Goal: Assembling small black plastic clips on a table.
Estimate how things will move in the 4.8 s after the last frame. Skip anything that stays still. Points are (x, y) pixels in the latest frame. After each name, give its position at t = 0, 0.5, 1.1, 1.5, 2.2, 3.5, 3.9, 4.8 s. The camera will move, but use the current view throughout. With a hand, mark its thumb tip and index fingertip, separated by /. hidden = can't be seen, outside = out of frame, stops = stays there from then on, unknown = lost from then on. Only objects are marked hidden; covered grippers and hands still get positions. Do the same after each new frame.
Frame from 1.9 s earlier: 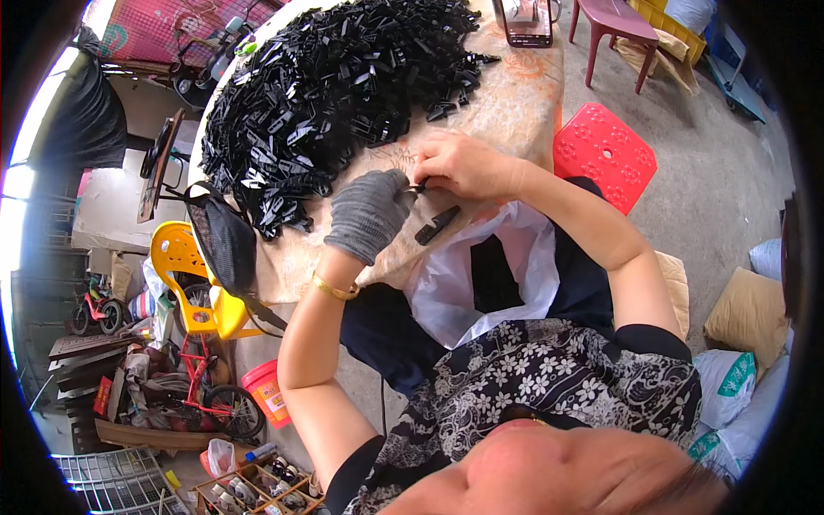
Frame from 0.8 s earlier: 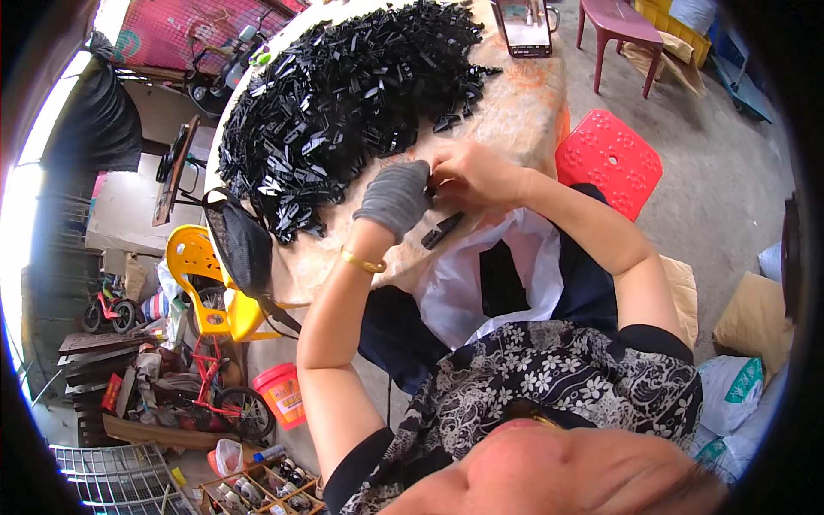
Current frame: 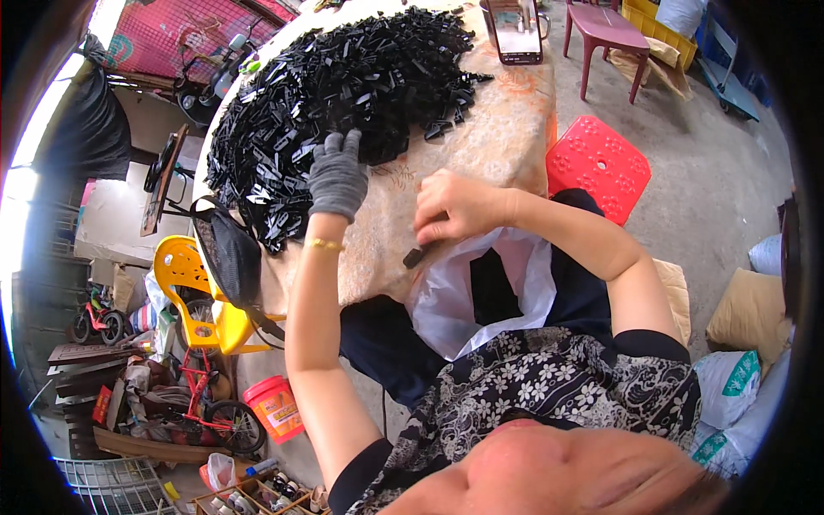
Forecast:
black plastic clip: hidden hidden (394, 178) (393, 193) (408, 207) (417, 205) (415, 227) hidden
small black clip cap: (436, 129) (424, 161) (422, 177) (421, 186) (421, 203) hidden hidden hidden
black plastic clip: hidden hidden hidden (375, 171) (375, 171) (375, 171) (375, 171) (376, 206)
small black clip cap: hidden hidden hidden hidden (393, 185) (393, 185) (393, 185) (406, 198)
left hand: (355, 157)/(351, 131) (362, 172)/(372, 148) (389, 199)/(398, 183) (391, 199)/(393, 180) (399, 220)/(400, 205) (429, 217)/(416, 202) (427, 242)/(408, 188) (383, 210)/(373, 194)
right hand: (427, 237)/(425, 228) (432, 164)/(425, 159) (436, 182)/(433, 177) (434, 191)/(424, 184) (434, 202)/(424, 196) (435, 207)/(427, 196) (430, 230)/(417, 219) (416, 202)/(412, 193)

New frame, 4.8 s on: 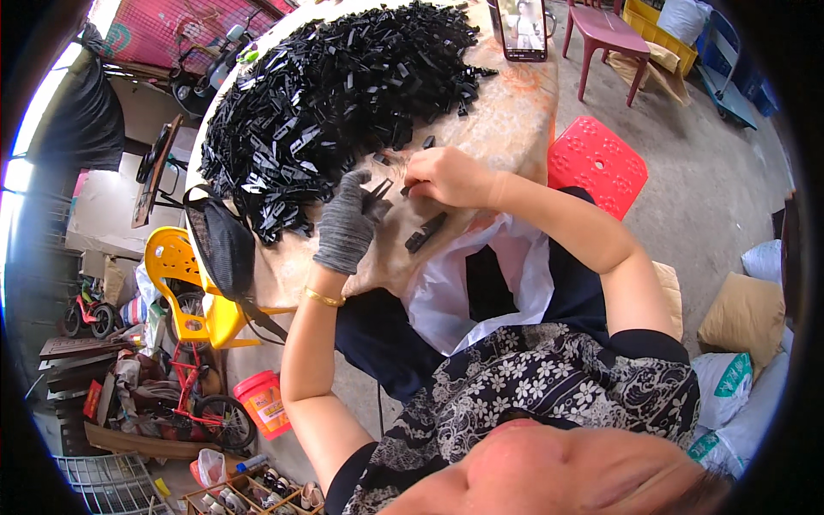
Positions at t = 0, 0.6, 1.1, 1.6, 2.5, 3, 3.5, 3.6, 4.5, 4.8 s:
black plastic clip: (376, 196) (397, 205) (402, 198) (404, 206) (407, 222) hidden hidden hidden hidden hidden
small black clip cap: (429, 142) (429, 142) (429, 142) (429, 142) (429, 142) (429, 143) (411, 186) (411, 191) (410, 224) (412, 242)
left hand: (383, 201)/(373, 184) (393, 216)/(393, 202) (406, 209)/(393, 198) (404, 204)/(395, 191) (419, 227)/(402, 178) (313, 172)/(300, 170) (339, 184)/(329, 175) (335, 184)/(325, 173) (386, 246)/(385, 229) (397, 246)/(397, 229)
right hand: (417, 194)/(413, 184) (419, 196)/(414, 190) (413, 202)/(409, 194) (410, 206)/(412, 197) (428, 223)/(424, 210) (433, 153)/(429, 135) (417, 194)/(411, 184) (414, 203)/(406, 195) (428, 222)/(420, 216) (428, 242)/(419, 235)

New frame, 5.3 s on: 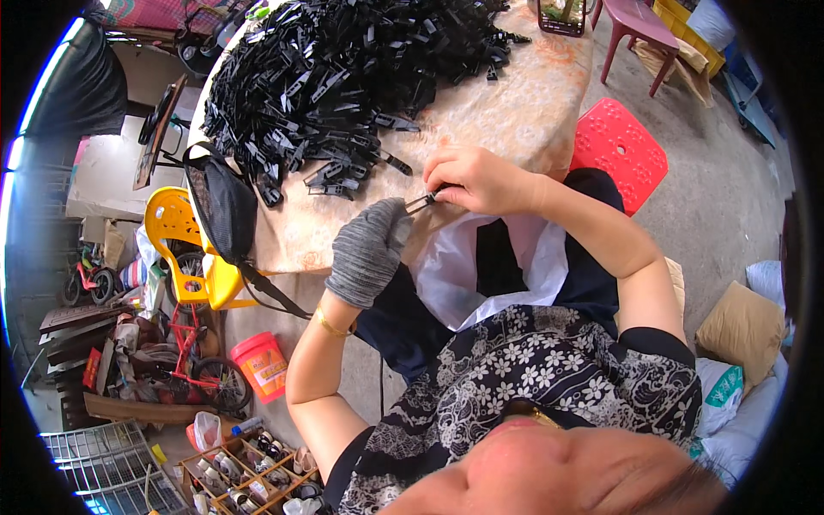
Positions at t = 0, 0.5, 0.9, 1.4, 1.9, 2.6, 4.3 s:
black plastic clip: (417, 205) (419, 205) (432, 202) (433, 197) hidden hidden hidden
black plastic clip: (398, 164) (398, 164) (398, 164) (398, 164) (398, 164) (404, 167) (425, 191)
left hand: (404, 221)/(401, 205) (405, 221)/(399, 209) (429, 209)/(412, 198) (427, 208)/(415, 197) (437, 234)/(422, 176) (419, 177)/(400, 154) (416, 206)/(410, 194)
right hand: (442, 199)/(439, 190) (445, 202)/(439, 192) (451, 202)/(449, 185) (456, 201)/(450, 189) (462, 234)/(455, 220) (443, 125)/(434, 116) (447, 187)/(442, 177)

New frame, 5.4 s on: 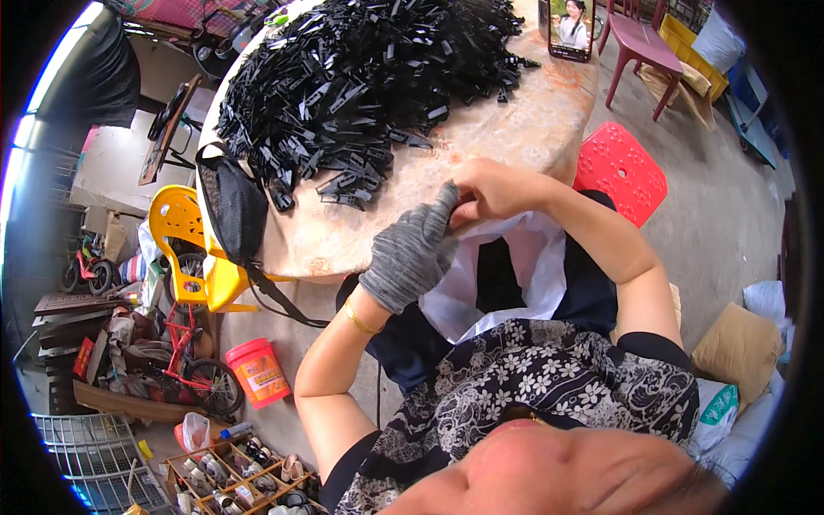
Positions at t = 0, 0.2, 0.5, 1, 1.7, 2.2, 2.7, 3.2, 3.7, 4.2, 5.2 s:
black plastic clip: (461, 201) (451, 239) hidden hidden hidden hidden hidden hidden hidden hidden hidden
black plastic clip: hidden hidden (365, 191) (399, 195) (440, 193) (432, 203) (435, 198) (438, 193) (441, 189) (439, 205) (440, 217)
small black clip cap: (438, 113) (438, 113) (438, 118) (451, 174) (449, 190) (447, 198) hidden hidden hidden hidden hidden
left hand: (450, 238)/(448, 186) (373, 217)/(369, 185) (353, 204)/(353, 185) (398, 213)/(386, 183) (423, 218)/(421, 193) (418, 216)/(416, 204) (445, 204)/(434, 191) (445, 202)/(433, 190) (437, 197)/(433, 176) (433, 219)/(434, 170) (430, 225)/(426, 188)
right hand: (458, 222)/(448, 214) (465, 222)/(455, 212) (453, 120)/(441, 114) (473, 184)/(458, 173) (453, 202)/(442, 191) (459, 201)/(449, 193) (457, 198)/(455, 186) (453, 200)/(456, 191) (461, 190)/(456, 182) (456, 213)/(444, 203) (462, 217)/(460, 201)

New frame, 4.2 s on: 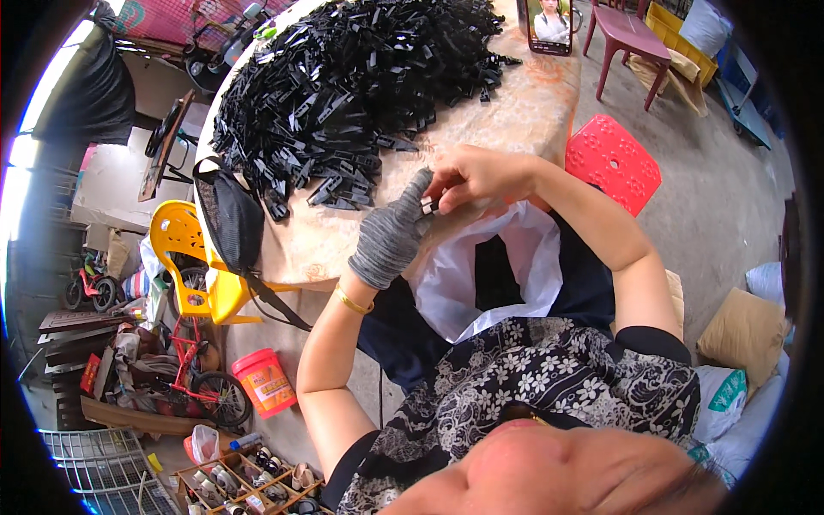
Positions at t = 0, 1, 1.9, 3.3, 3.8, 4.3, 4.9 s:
black plastic clip: hidden hidden (394, 192) (419, 195) stops
left hand: (425, 221)/(422, 172) (421, 226)/(414, 190) (404, 221)/(403, 205) (414, 208)/(406, 196) (415, 208)/(408, 193) (411, 212)/(404, 198) (411, 215)/(405, 202)
right hand: (445, 213)/(433, 204) (452, 217)/(450, 201) (443, 132)/(444, 126) (424, 127)/(422, 120) (425, 125)/(414, 110) (445, 187)/(440, 177) (445, 191)/(439, 183)

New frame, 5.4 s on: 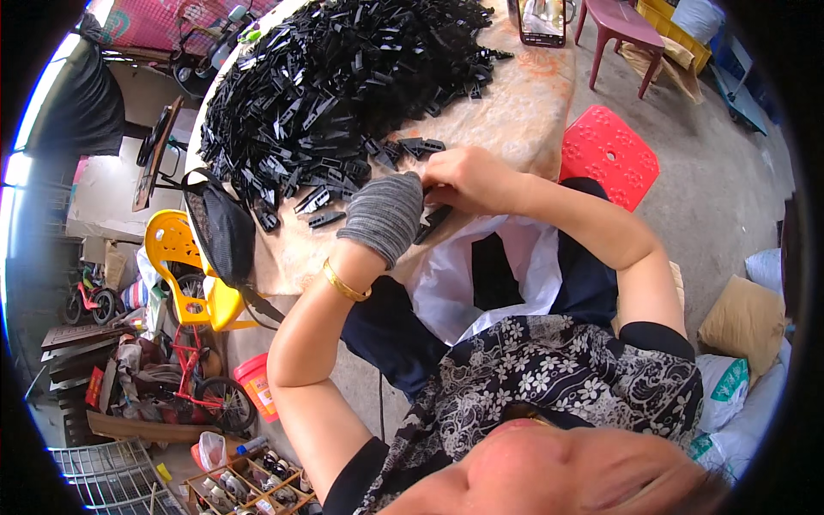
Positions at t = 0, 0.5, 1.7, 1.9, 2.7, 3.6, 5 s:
black plastic clip: (425, 147) (425, 147) (419, 155) (418, 156) (410, 199) (411, 188) (421, 193)
left hand: (421, 206)/(409, 195) (421, 194)/(409, 191) (442, 164)/(420, 156) (420, 175)/(404, 151) (414, 211)/(402, 195) (401, 199)/(401, 187) (419, 201)/(406, 196)
right hand: (433, 200)/(426, 191) (443, 198)/(439, 187) (437, 101)/(439, 87) (447, 108)/(447, 96) (439, 198)/(423, 188) (436, 190)/(430, 179) (436, 196)/(432, 183)

